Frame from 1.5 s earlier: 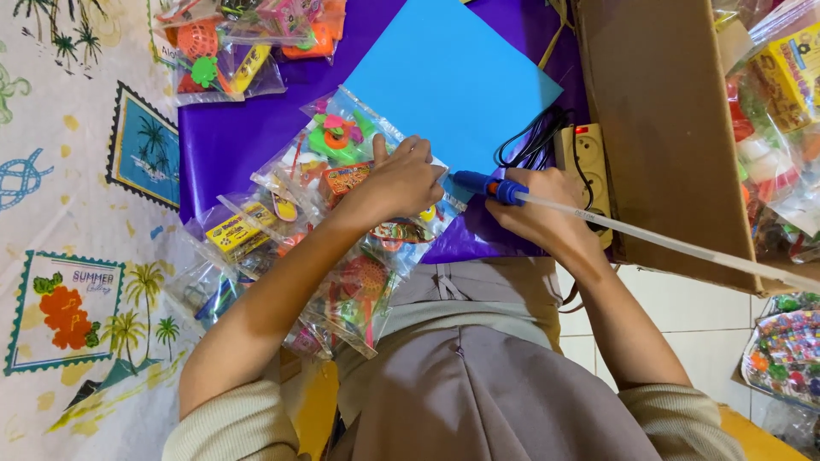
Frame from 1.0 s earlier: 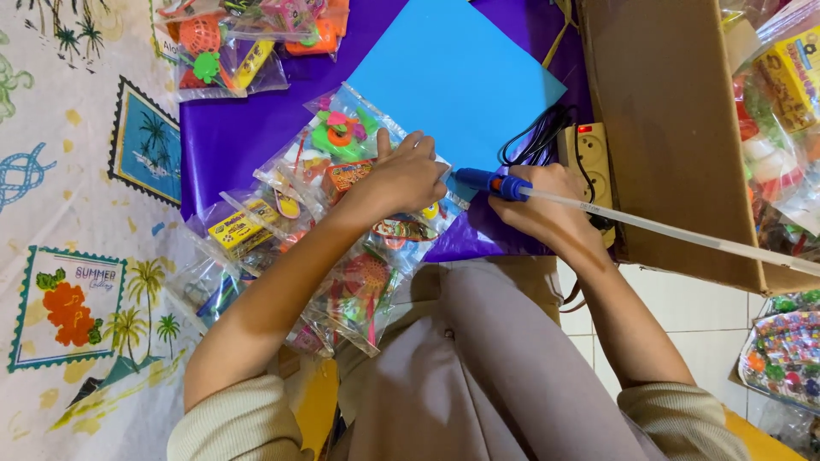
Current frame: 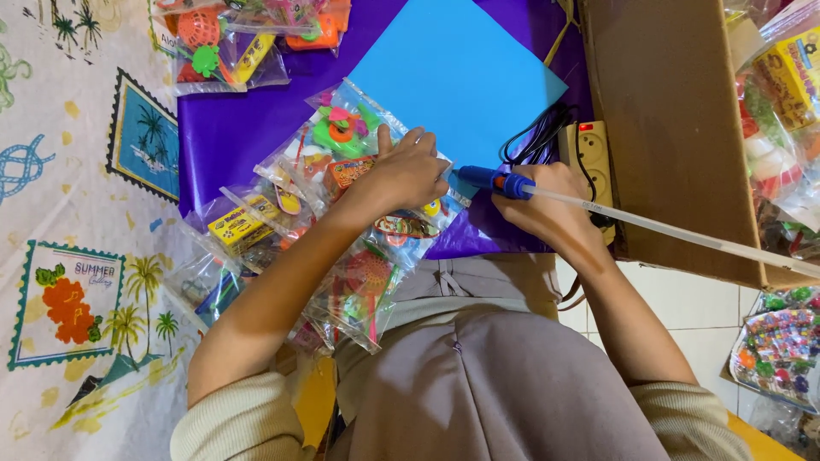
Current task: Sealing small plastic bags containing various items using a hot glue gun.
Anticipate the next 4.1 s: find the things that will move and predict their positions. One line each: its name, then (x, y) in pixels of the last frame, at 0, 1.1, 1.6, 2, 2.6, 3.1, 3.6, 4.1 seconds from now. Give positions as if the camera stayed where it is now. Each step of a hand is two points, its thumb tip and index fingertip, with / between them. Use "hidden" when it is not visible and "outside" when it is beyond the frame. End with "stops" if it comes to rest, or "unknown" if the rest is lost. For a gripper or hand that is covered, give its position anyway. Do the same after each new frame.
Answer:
blue hot glue gun: (501, 182) (505, 184) (507, 186) (510, 181) (541, 167) (542, 178) (544, 185) (537, 192)
clear bag with blue and yellow toys: (432, 205) (431, 205) (431, 205) (431, 204) (429, 186) (427, 192) stops
left hand: (437, 183)/(440, 171) (436, 182)/(441, 169) (435, 182)/(439, 169) (434, 181)/(440, 168) (460, 198)/(451, 170) (456, 200)/(457, 180) (456, 199)/(457, 175) (460, 189)/(461, 178)
right hand: (496, 198)/(523, 206) (499, 203)/(523, 206) (505, 203)/(524, 206) (508, 201)/(525, 208) (539, 192)/(559, 184) (525, 194)/(545, 182) (523, 197)/(544, 187) (522, 207)/(540, 195)

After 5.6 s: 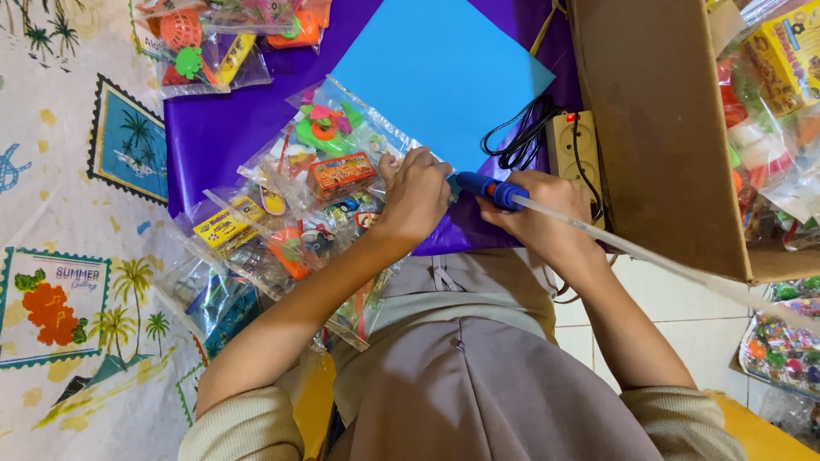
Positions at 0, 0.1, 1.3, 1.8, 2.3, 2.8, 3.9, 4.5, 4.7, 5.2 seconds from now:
blue hot glue gun: (495, 191) (492, 189) (492, 185) (492, 185) (500, 188) (504, 190) (511, 195) (531, 190) (530, 190) (524, 191)
left hand: (443, 182)/(449, 171) (444, 181)/(450, 171) (444, 180)/(451, 169) (445, 179)/(452, 169) (447, 177)/(453, 169) (444, 178)/(453, 169) (444, 188)/(453, 173) (449, 200)/(458, 180) (452, 203)/(460, 179) (457, 206)/(462, 181)
right hand: (484, 211)/(509, 199) (482, 211)/(510, 198) (479, 203)/(515, 202) (483, 205)/(518, 201) (484, 208)/(520, 203) (487, 209)/(522, 208) (500, 217)/(528, 207) (510, 205)/(542, 204) (507, 204)/(539, 200) (510, 208)/(533, 197)

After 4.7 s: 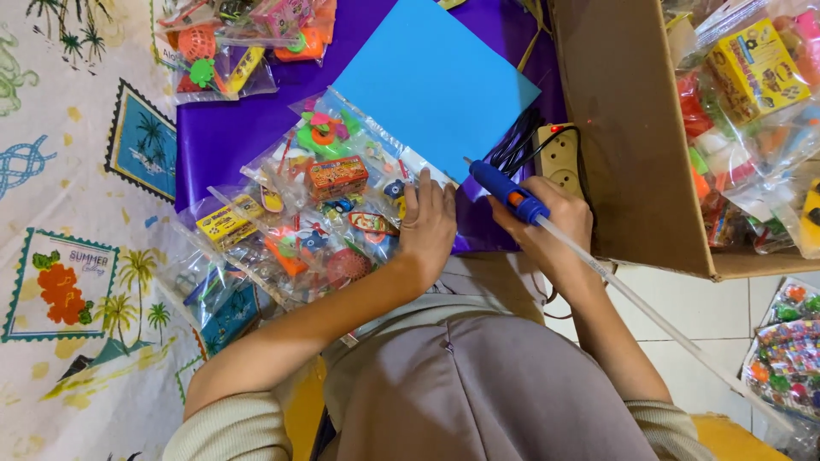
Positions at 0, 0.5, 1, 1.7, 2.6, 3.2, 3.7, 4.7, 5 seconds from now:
blue hot glue gun: (509, 191) (503, 192) (494, 185) (521, 172) (454, 145) (475, 133) stops
clear bag with blue and yellow toys: (404, 193) (405, 192) (404, 191) (406, 191) (412, 190) (405, 197) (410, 203) (386, 207) (389, 200)
left hand: (440, 208)/(448, 184) (445, 211)/(450, 186) (438, 196)/(442, 181) (440, 205)/(445, 202) (449, 200)/(450, 193) (429, 230)/(421, 208) (337, 186)/(335, 164) (246, 263)/(248, 240) (233, 266)/(225, 244)
right hand: (488, 205)/(517, 201) (491, 209)/(511, 198) (493, 197)/(505, 182) (503, 184)/(512, 172) (493, 156)/(471, 136) (519, 165)/(486, 108) (456, 188)/(428, 173) (379, 251)/(367, 186) (417, 211)/(391, 159)

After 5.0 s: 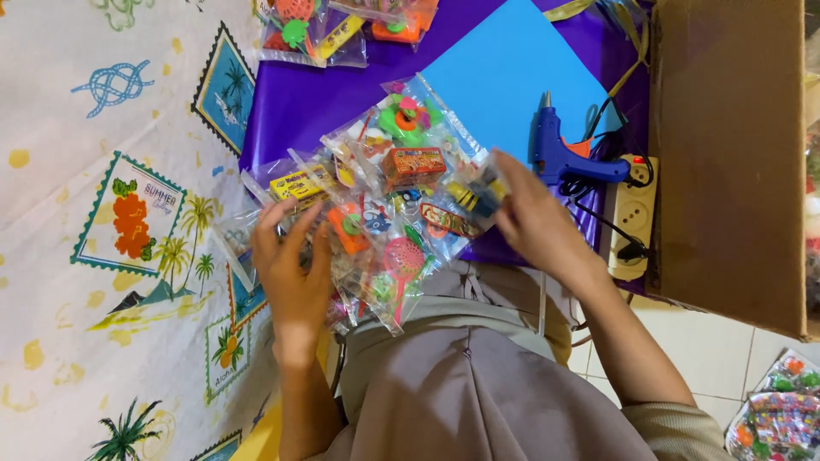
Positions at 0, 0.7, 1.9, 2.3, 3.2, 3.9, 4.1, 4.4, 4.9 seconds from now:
left hand: (325, 226)/(323, 203) (298, 226)/(294, 201) (307, 222)/(301, 197) (308, 222)/(302, 197) (315, 221)/(303, 198) (263, 229)/(156, 239) (256, 229)/(152, 234) (266, 224)/(188, 206) (321, 218)/(255, 185)
right hand: (504, 209)/(492, 152) (525, 190)/(505, 168) (522, 176)/(490, 162) (530, 186)/(502, 175) (506, 184)/(496, 173) (505, 190)/(503, 167) (508, 189)/(506, 163) (519, 186)/(504, 166) (500, 212)/(489, 187)

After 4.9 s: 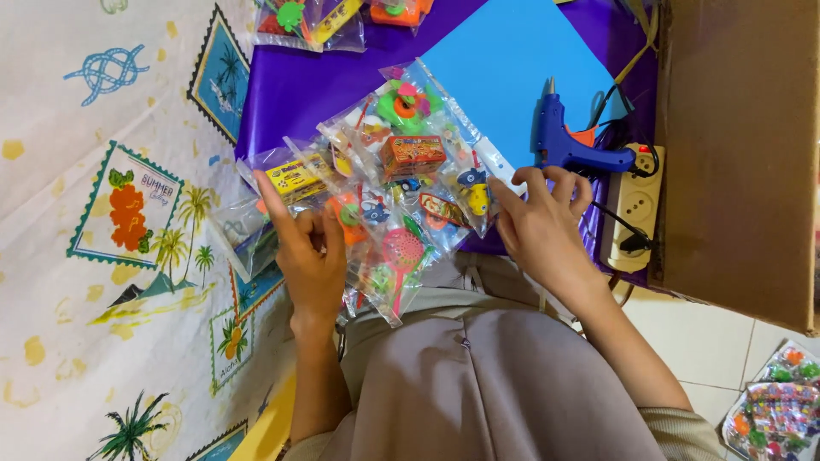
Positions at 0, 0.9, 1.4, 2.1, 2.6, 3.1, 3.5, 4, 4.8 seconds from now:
clear bag with blue and yellow toys: (475, 191) (486, 180) (478, 192) (473, 195) (484, 173) (473, 183) (470, 189) (481, 176) (478, 190)
left hand: (321, 210)/(253, 174) (291, 215)/(217, 188) (337, 219)/(321, 185) (440, 270)/(435, 257) (422, 260)/(414, 254) (449, 255)/(445, 225) (448, 255)/(443, 220) (331, 236)/(317, 212) (355, 235)/(353, 229)
right hand: (502, 206)/(491, 180) (514, 196)/(507, 147) (530, 200)/(518, 178) (492, 240)/(484, 228) (519, 206)/(503, 189) (493, 224)/(480, 207) (452, 262)/(451, 211) (505, 200)/(488, 177) (516, 202)/(501, 196)

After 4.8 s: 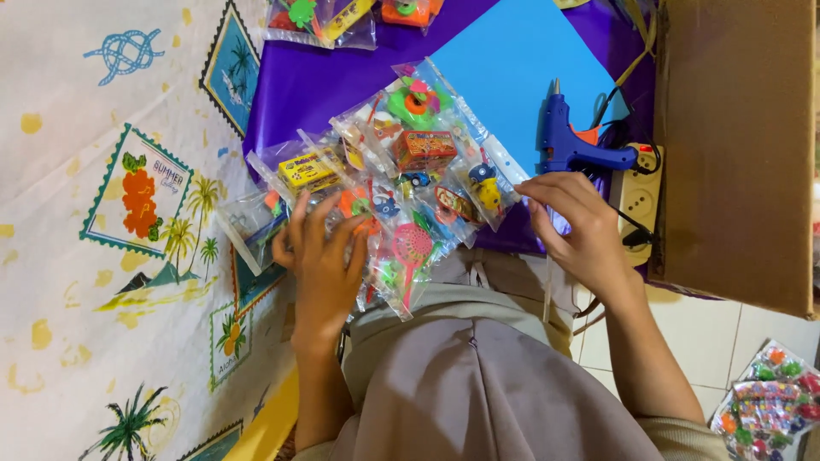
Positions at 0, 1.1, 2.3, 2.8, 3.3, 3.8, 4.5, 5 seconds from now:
clear bag with blue and yellow toys: (487, 186) (508, 191) (508, 191) (508, 191) (508, 191) (487, 176) (485, 172) (466, 170)
left hand: (369, 227)/(366, 221) (696, 293)/(729, 268) (774, 270)/outside (709, 308)/(762, 246) (493, 282)/(475, 241) (422, 185)/(415, 173) (358, 153)/(354, 116) (425, 167)/(423, 110)
right hand: (532, 196)/(518, 189) (815, 277)/(808, 250) outside outside (513, 253)/(498, 228) (516, 242)/(500, 224) (484, 222)/(472, 186) (443, 193)/(438, 160)

